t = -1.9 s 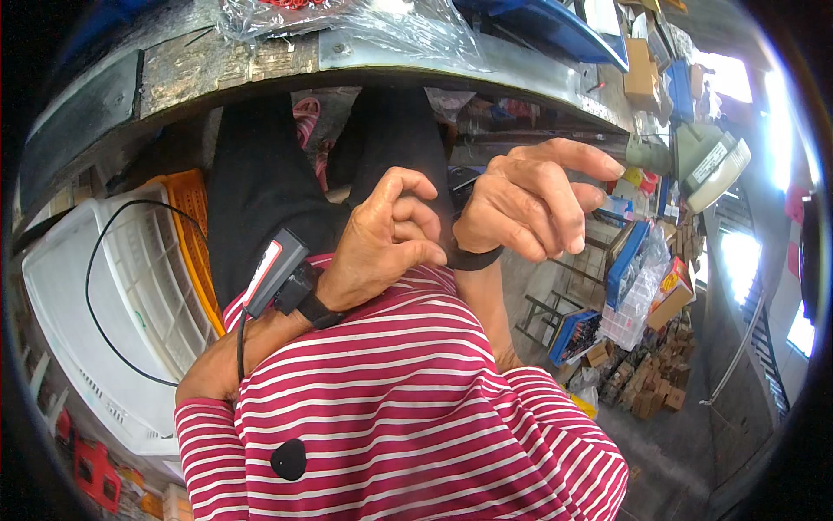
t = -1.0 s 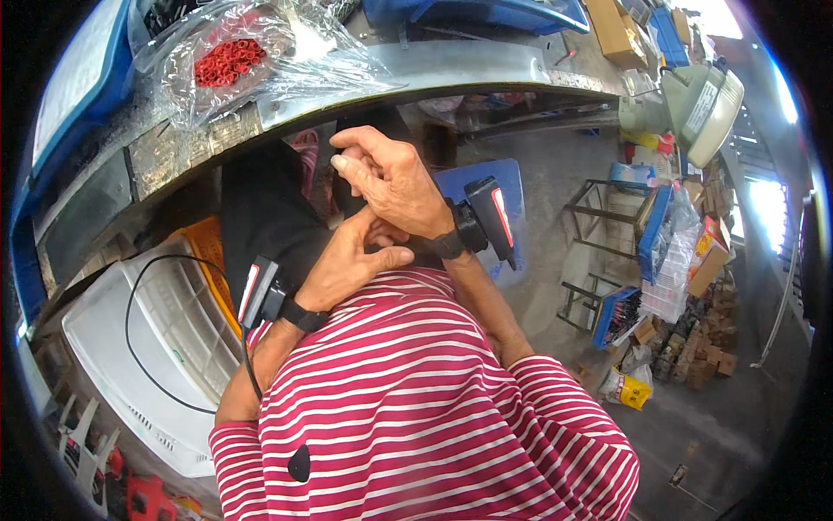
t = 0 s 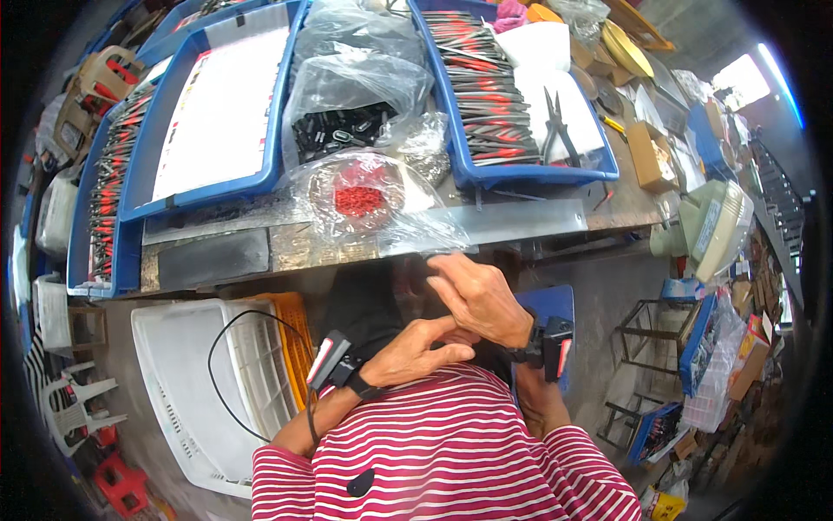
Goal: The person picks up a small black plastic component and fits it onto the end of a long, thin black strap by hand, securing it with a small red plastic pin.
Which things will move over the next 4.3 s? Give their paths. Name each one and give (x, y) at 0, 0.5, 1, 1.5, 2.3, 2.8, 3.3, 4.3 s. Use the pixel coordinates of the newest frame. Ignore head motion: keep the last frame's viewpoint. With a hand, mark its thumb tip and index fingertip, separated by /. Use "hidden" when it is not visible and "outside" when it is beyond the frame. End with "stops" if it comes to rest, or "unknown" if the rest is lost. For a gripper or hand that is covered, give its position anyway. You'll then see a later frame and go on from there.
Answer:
small black plastic component: hidden hidden hidden hidden hidden (371, 179) (346, 242) (358, 225)
left hand: (472, 352)/(477, 331) (431, 323)/(432, 308) (474, 337)/(467, 294) (375, 250)/(368, 223) (330, 211)/(325, 193) (313, 213)/(302, 192) (303, 227)/(300, 212) (353, 233)/(355, 216)
right hand: (436, 283)/(433, 264) (416, 260)/(412, 242) (375, 275)/(367, 248) (370, 163)/(366, 149) (360, 127)/(367, 117) (381, 191)/(375, 175) (359, 249)/(350, 232) (369, 222)/(369, 213)

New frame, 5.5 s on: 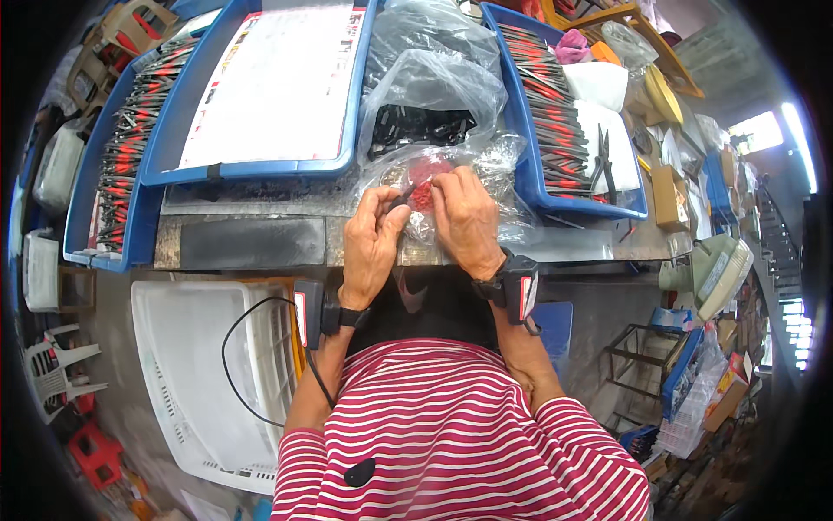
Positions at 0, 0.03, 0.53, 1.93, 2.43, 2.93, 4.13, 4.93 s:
small black plastic component: (400, 199) (399, 199) (429, 202) (434, 201) (434, 204) (427, 212) (411, 251) (407, 241)
left hand: (402, 209)/(397, 195) (403, 208)/(398, 195) (426, 214)/(422, 201) (429, 212)/(427, 194) (428, 215)/(428, 185) (417, 218)/(426, 194) (410, 254)/(404, 245) (401, 247)/(397, 237)
right hand: (438, 189)/(438, 181) (438, 188)/(438, 181) (453, 180)/(453, 177) (441, 199)/(440, 189) (440, 209)/(441, 190) (449, 216)/(443, 195) (437, 248)/(434, 238) (416, 241)/(414, 228)

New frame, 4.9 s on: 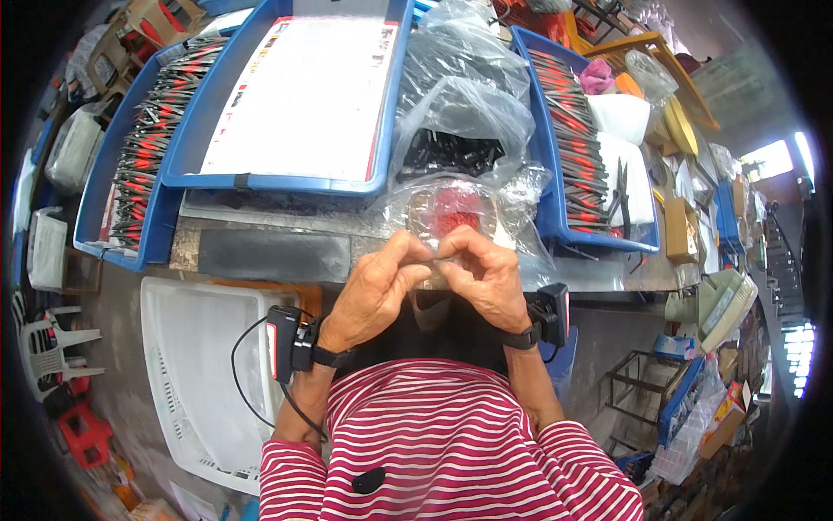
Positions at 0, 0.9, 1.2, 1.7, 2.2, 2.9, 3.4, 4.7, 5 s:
small black plastic component: (428, 263) (361, 156) (339, 141) (365, 143) stops
small black plastic component: hidden hidden hidden hidden hidden hidden (470, 218) (462, 237) (458, 231)
left hand: (425, 271)/(422, 261) (362, 172)/(357, 163) (328, 145)/(330, 132) (432, 170)/(439, 159) (423, 177)/(421, 167) (430, 173)/(430, 155) (466, 233)/(465, 220) (457, 251)/(461, 231) (455, 249)/(458, 216)
right hand: (440, 266)/(439, 253) (475, 236)/(477, 223) (461, 230)/(465, 222) (463, 226)/(468, 225) (482, 220)/(485, 221) (484, 216)/(481, 218) (486, 215)/(487, 211) (475, 235)/(481, 217) (470, 242)/(478, 218)

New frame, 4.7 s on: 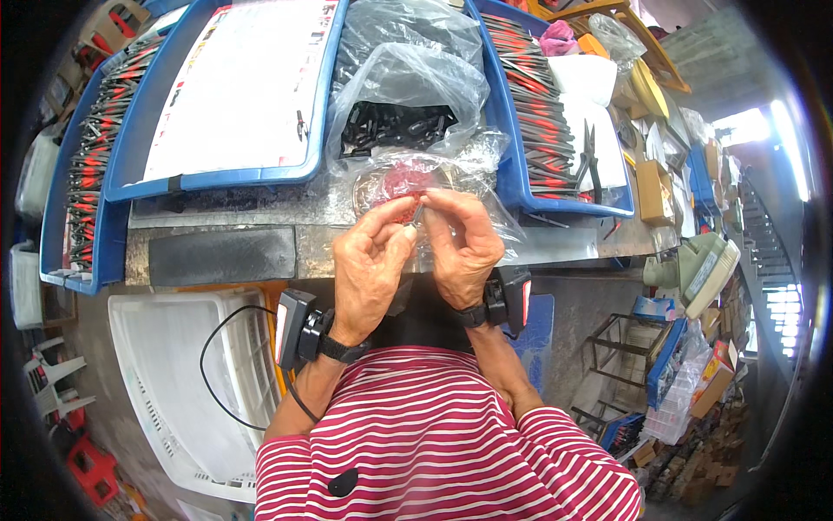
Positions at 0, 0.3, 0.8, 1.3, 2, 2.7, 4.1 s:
small black plastic component: (416, 215) (411, 209) (403, 211) (395, 248) (397, 267) (293, 113) (296, 152)
left hand: (410, 231)/(413, 208) (408, 228)/(409, 193) (396, 227)/(402, 199) (384, 251)/(401, 237) (386, 268)/(389, 259) (292, 123)/(293, 102) (411, 130)/(399, 123)
right hand: (428, 211)/(433, 192) (424, 220)/(430, 193) (426, 238)/(427, 205) (426, 246)/(422, 237) (406, 266)/(402, 252) (411, 213)/(417, 210) (424, 203)/(429, 206)

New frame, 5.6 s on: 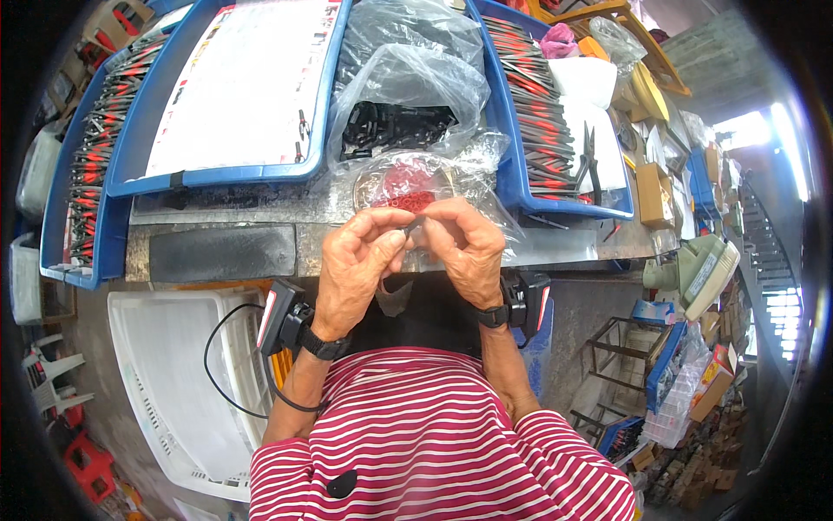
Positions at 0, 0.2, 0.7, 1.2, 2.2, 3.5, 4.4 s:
small black plastic component: (413, 227) (410, 227) (406, 229) (407, 230) (394, 237) (293, 114) (268, 146)
left hand: (401, 233)/(409, 214) (401, 237)/(409, 215) (398, 241)/(408, 215) (401, 241)/(412, 208) (386, 246)/(395, 227) (286, 123)/(293, 106) (399, 127)/(388, 115)
right hand: (429, 223)/(426, 215) (427, 225)/(425, 216) (422, 231)/(420, 218) (418, 226)/(417, 215) (423, 234)/(423, 224) (400, 222)/(403, 218) (423, 214)/(425, 215)

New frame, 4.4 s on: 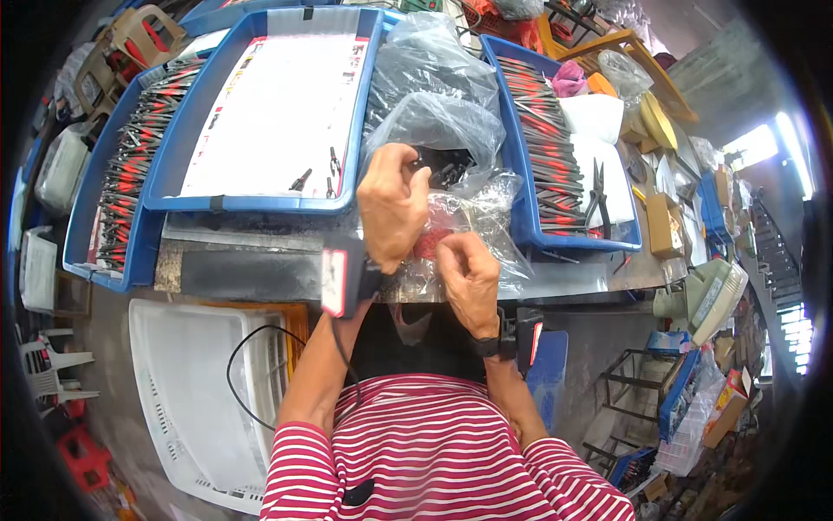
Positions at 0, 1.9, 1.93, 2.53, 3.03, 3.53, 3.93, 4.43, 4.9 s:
small black plastic component: (416, 164) hidden hidden (427, 260) (426, 255) (411, 276) (404, 285) (413, 289) (414, 289)
left hand: (422, 168)/(412, 157) (419, 267)/(409, 270) (420, 266)/(411, 267) (425, 269)/(428, 242) (421, 264)/(424, 244) (413, 286)/(412, 268) (407, 295)/(405, 279) (412, 300)/(407, 288) (420, 296)/(414, 281)
right hand: (442, 249)/(444, 249) (438, 259)/(442, 249) (438, 260)/(442, 250) (433, 269)/(435, 251) (440, 276)/(439, 247) (439, 275)/(436, 266) (435, 287)/(435, 280) (434, 287)/(432, 279) (428, 287)/(426, 277)

